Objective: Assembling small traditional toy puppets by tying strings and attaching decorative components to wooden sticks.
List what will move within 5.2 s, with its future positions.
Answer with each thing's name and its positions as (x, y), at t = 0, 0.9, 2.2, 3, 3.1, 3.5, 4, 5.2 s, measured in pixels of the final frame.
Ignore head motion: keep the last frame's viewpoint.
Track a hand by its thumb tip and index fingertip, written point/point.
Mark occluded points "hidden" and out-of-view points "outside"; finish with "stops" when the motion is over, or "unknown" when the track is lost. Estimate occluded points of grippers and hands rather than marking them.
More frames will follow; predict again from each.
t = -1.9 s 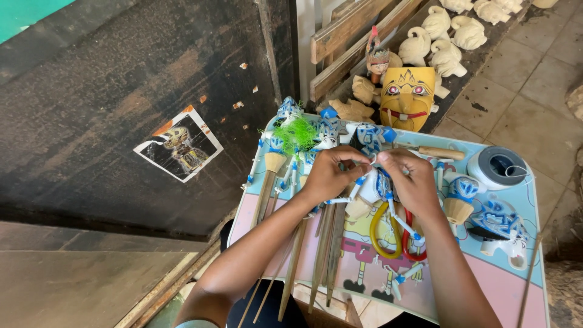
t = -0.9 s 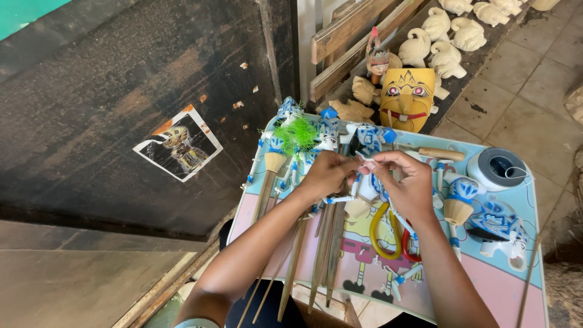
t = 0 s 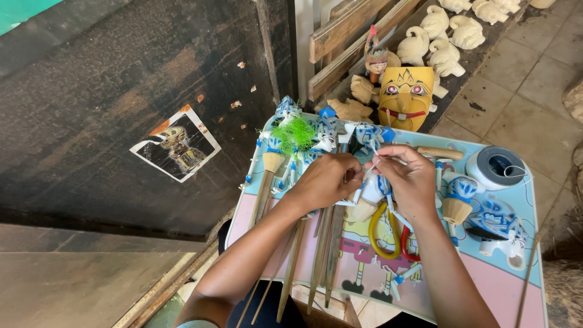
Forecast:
left hand: (359, 180)/(355, 182) (365, 178)/(369, 176) (364, 171)/(366, 167) (360, 170)/(366, 167) (359, 170)/(366, 168) (358, 168)/(361, 175) (357, 166)/(363, 170) (367, 169)/(375, 162)
right hand: (373, 159)/(377, 154) (377, 168)/(372, 156) (371, 166)/(367, 162) (373, 167)/(373, 158) (373, 167)/(368, 165) (372, 166)/(364, 167) (372, 166)/(370, 165) (386, 154)/(384, 153)

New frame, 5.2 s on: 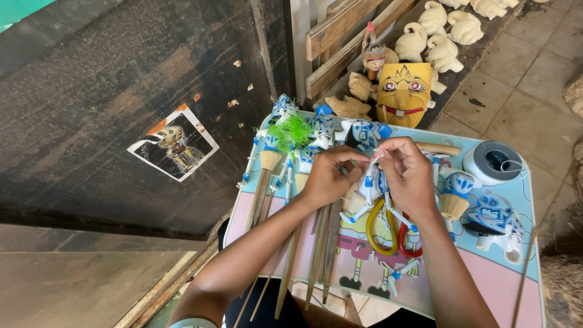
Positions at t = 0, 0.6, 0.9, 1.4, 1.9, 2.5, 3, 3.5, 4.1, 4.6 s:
right hand: (383, 151)/(380, 150) (384, 152)/(383, 149) (390, 155)/(387, 152) (392, 152)/(388, 150) (392, 153)/(389, 149) (392, 152)/(388, 150) (397, 156)/(394, 153) (393, 154)/(390, 150) (399, 144)/(394, 143) (393, 147)/(389, 146)

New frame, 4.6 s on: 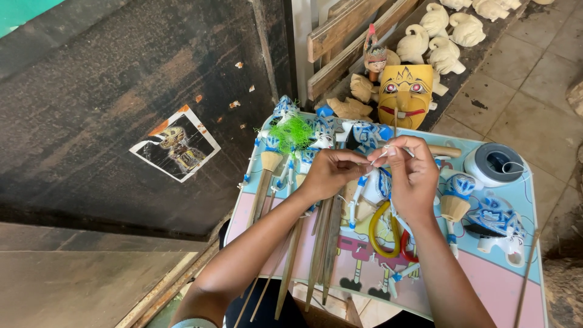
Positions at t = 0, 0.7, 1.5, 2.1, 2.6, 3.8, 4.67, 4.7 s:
blue and white wooden puppet with jointed arms and string: (375, 188) (372, 188) (370, 188) (363, 184) (359, 183) (355, 187) (351, 182) (351, 182)
scissors with yellow and red handles: (397, 217) (397, 217) (397, 217) (396, 206) (387, 207) (378, 211) (368, 206) (367, 206)
left hand: (370, 169)/(374, 160) (363, 169)/(370, 161) (361, 158)/(362, 156) (351, 150)/(353, 151) (349, 146)/(351, 147) (361, 153)/(364, 155) (347, 155)/(348, 160) (347, 155)/(348, 160)
right hand: (394, 148)/(390, 147) (386, 146)/(384, 146) (397, 179)/(411, 167) (390, 177)/(391, 170) (377, 182)/(378, 180) (367, 177)/(371, 170) (355, 171)/(357, 173) (353, 171)/(356, 173)

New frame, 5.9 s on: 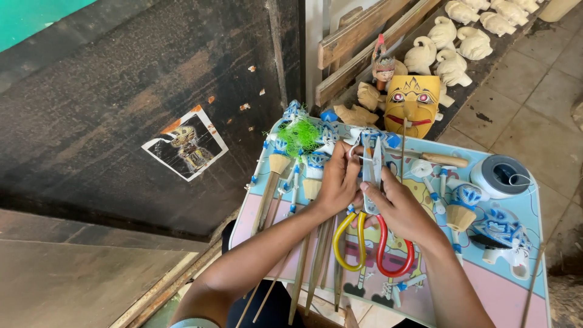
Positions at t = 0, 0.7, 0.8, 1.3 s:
right hand: (357, 183)/(369, 165) (355, 199)/(348, 199) (356, 199)/(351, 201) (361, 213)/(358, 169)

